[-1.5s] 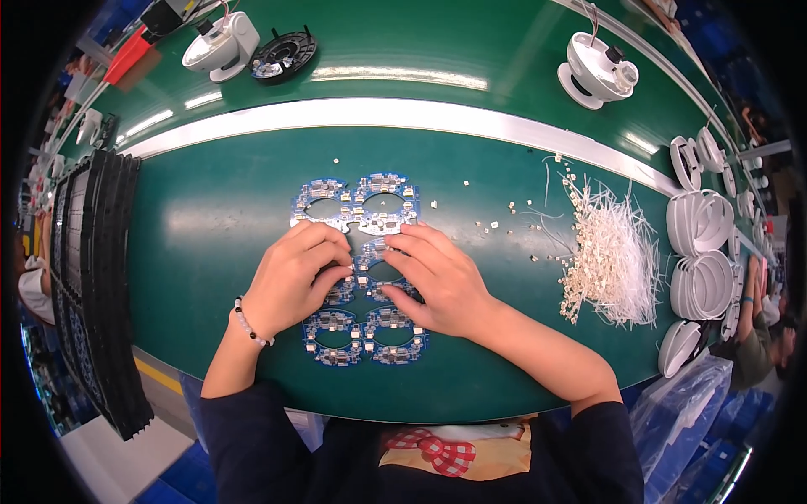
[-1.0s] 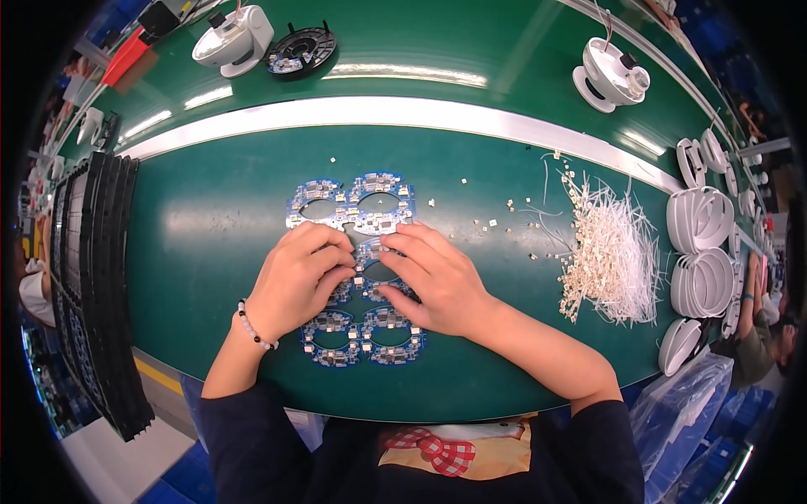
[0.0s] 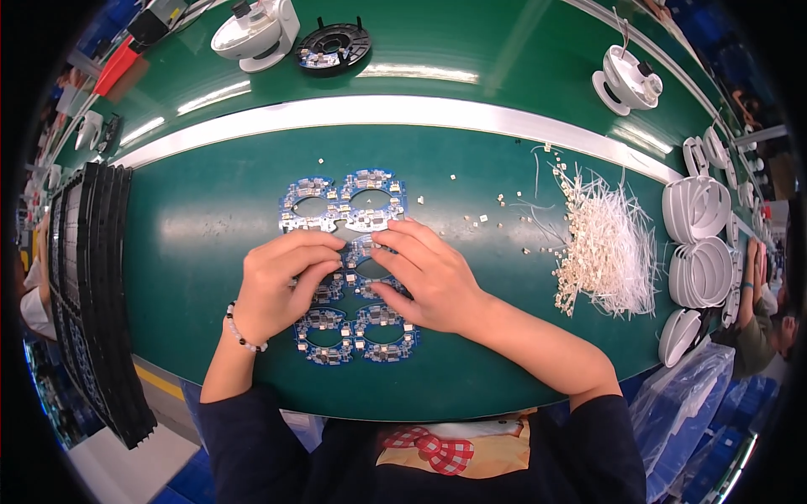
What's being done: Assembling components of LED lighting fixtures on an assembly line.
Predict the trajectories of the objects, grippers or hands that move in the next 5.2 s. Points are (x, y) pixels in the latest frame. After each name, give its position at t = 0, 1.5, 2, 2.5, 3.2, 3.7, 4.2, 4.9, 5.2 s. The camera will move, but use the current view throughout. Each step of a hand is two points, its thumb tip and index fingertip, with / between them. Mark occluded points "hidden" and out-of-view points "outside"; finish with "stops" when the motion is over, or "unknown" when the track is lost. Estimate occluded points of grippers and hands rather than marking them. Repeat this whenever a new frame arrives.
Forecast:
black disc with circuit board: (334, 49) (334, 49) (334, 49) (334, 49) (334, 49) (334, 49) (334, 49) (550, 78) (455, 90)
white plastic ring housing: (680, 335) (680, 335) (680, 335) (680, 335) (680, 335) (680, 335) (686, 334) (629, 321) (489, 323)
left hand: (335, 271)/(335, 260) (372, 255)/(370, 250) (372, 262)/(377, 246) (392, 309)/(387, 289) (375, 280)/(374, 276) (423, 261)/(437, 252) (499, 36)/(518, 10) (554, 53)/(548, 40) (439, 60)/(438, 44)

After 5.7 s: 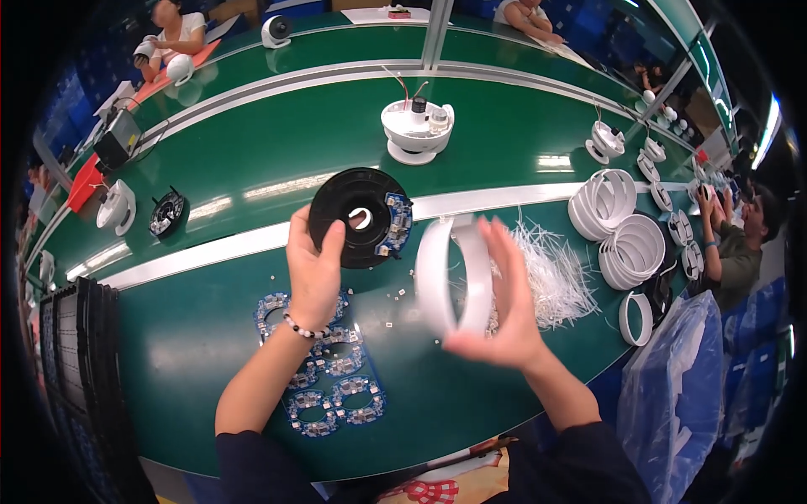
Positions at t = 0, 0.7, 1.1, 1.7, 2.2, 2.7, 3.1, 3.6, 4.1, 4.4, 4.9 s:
black disc with circuit board: (359, 218) (378, 254) (377, 267) (390, 228) (385, 193) (417, 130) stops
white plastic ring housing: (454, 280) (384, 250) (378, 263) (399, 225) (386, 193) (418, 131) stops
black disc with circuit board: (168, 214) (168, 214) (168, 214) (168, 214) (168, 214) (168, 214) (168, 214) (273, 180) (322, 177) (409, 230) (401, 244)
white plastic ring housing: (636, 319) (636, 319) (636, 319) (636, 319) (636, 319) (635, 322) (668, 315) (444, 377) (452, 316) (402, 230) (407, 237)
left hand: (340, 223)/(330, 203) (324, 225)/(374, 218) (315, 223)/(386, 225) (302, 234)/(358, 203) (307, 179)/(329, 180) (305, 139)/(300, 131) (230, 165)/(223, 151) (250, 184)/(238, 172) (305, 217)/(288, 190) (386, 280)/(370, 218) (317, 220)/(369, 213)
right hand: (439, 346)/(482, 232) (371, 320)/(416, 196) (370, 329)/(403, 208) (332, 308)/(410, 193) (559, 290)/(577, 266) (611, 318)/(618, 312) (643, 330)/(647, 325) (434, 431)/(429, 406) (442, 375)/(466, 258) (371, 281)/(438, 198) (373, 306)/(440, 192)

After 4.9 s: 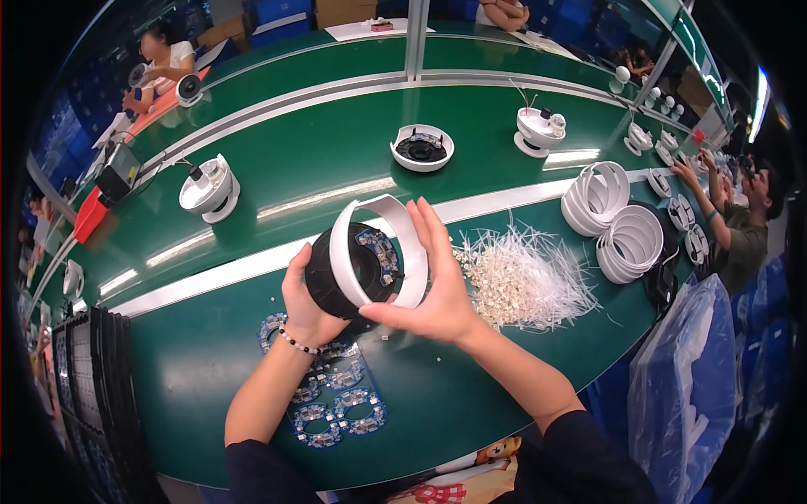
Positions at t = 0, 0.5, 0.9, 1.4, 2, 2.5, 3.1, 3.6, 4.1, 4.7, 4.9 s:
black disc with circuit board: (352, 270) (343, 282) (368, 265) (340, 225) (332, 197) stops
white plastic ring housing: (378, 256) (349, 280) (355, 270) (335, 229) (334, 197) stops
left hand: (306, 242)/(355, 231) (278, 247)/(364, 236) (297, 268)/(339, 240) (286, 222)/(303, 219) (275, 242)/(276, 235) (276, 384)/(273, 377) (282, 382)/(279, 377) (284, 394)/(283, 386) (280, 392)/(277, 386) stops
right hand: (363, 320)/(419, 205) (358, 333)/(383, 220) (329, 332)/(383, 222) (438, 352)/(459, 294) (376, 425)/(354, 401) (365, 431)/(342, 397) stops

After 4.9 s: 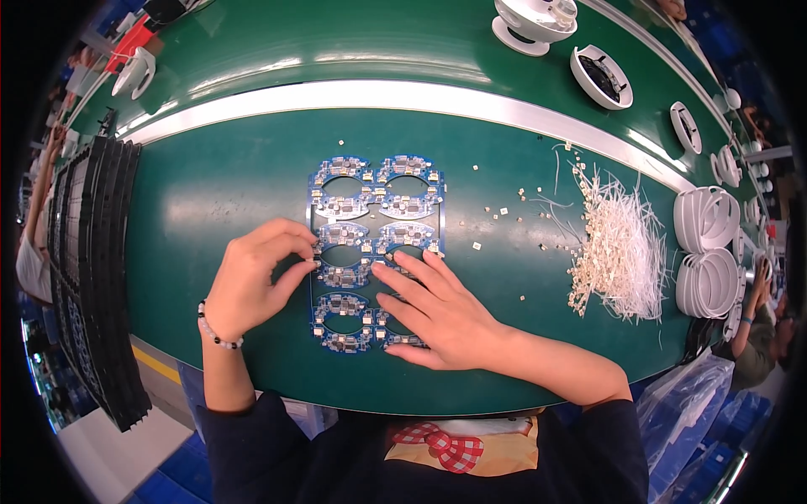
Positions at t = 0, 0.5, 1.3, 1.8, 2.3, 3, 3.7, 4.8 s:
left hand: (307, 271)/(305, 260) (329, 275)/(331, 266) (357, 262)/(356, 253) (372, 268)/(377, 256) (370, 279)/(374, 262) (397, 318)/(407, 303) (408, 312)/(424, 302) (368, 317)/(376, 300)
right hand: (395, 350)/(385, 302) (394, 349)/(384, 301) (391, 349)/(396, 324) (392, 349)/(398, 325) (403, 356)/(410, 247) (392, 342)/(397, 247) (389, 342)/(398, 251) (392, 348)/(387, 259)

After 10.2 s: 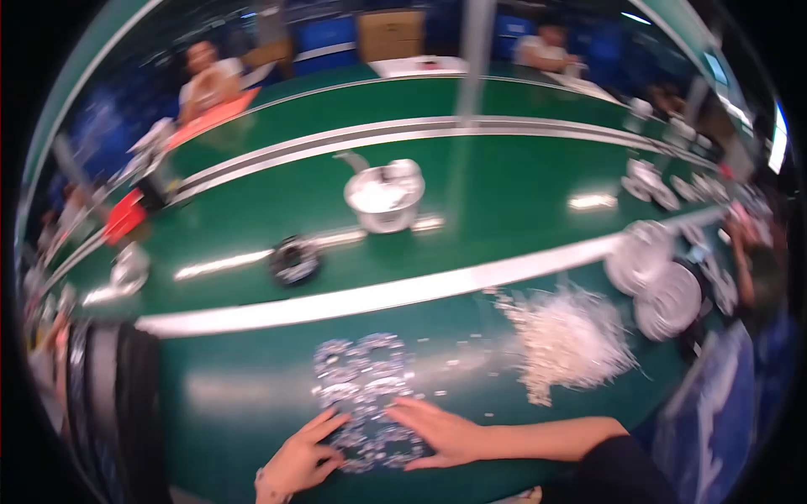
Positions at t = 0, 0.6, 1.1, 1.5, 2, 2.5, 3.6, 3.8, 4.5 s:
black disc with circuit board: (295, 262) (295, 262) (295, 262) (295, 262) (295, 262) (380, 249) (379, 277) (408, 283) (430, 286)
white plastic ring housing: (671, 299) (671, 299) (671, 299) (671, 299) (671, 299) (672, 296) (683, 293) (588, 399) (526, 445)
left hand: (343, 464)/(345, 458) (326, 464)/(326, 457) (358, 465)/(355, 459) (372, 474)/(368, 466) (331, 368)/(339, 350) (366, 244)/(358, 218) (342, 265)/(347, 244) (361, 274)/(366, 256) (386, 284)/(389, 254)
right hand: (410, 466)/(392, 409) (408, 468)/(384, 410) (409, 470)/(385, 408) (408, 470)/(384, 410) (536, 383)/(549, 347) (647, 305)/(657, 299) (709, 311)/(719, 287) (621, 404)/(628, 369) (516, 493)/(510, 428)

